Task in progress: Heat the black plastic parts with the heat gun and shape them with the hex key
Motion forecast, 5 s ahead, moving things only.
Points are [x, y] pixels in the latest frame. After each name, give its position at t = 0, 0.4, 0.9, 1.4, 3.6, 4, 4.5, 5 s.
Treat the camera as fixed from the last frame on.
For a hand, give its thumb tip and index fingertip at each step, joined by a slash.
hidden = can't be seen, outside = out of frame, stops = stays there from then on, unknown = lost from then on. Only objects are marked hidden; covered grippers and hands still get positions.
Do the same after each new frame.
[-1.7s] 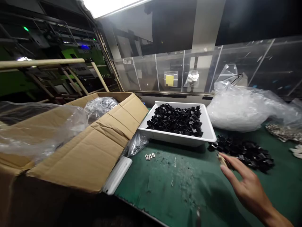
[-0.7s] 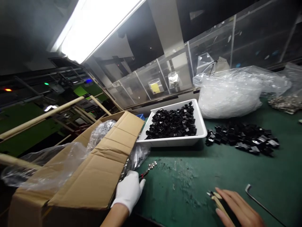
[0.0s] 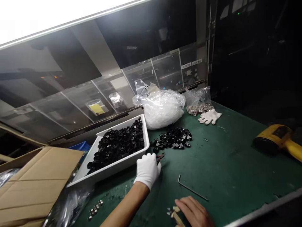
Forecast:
beige-handled cutters: [176, 216] [178, 210] [180, 209] [180, 210] hidden hidden [205, 166] [205, 166]
red-and-black-handled pliers: [159, 158] [157, 151] [156, 152] [156, 152] [140, 211] stops
yellow heat gun: [275, 137] [275, 137] [275, 137] [275, 137] [241, 180] [220, 178] [219, 183] [216, 185]
left hand: [158, 163]/[154, 161] [157, 156]/[151, 157] unknown
right hand: [178, 223]/[175, 203] [180, 217]/[177, 199] [181, 217]/[177, 199] [181, 217]/[177, 198] outside/[222, 215] [213, 216]/[201, 208] [213, 218]/[202, 214] [212, 221]/[201, 215]

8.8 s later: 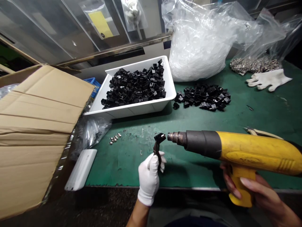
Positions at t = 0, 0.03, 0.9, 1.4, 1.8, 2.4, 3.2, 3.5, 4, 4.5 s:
red-and-black-handled pliers: [157, 152] [157, 152] [157, 152] [157, 152] [157, 152] [157, 152] [162, 152] stops
left hand: [156, 156]/[163, 156] [155, 156]/[163, 156] [155, 156]/[163, 156] [155, 156]/[163, 156] [155, 156]/[163, 156] [155, 156]/[163, 156] [159, 155]/[170, 156] stops

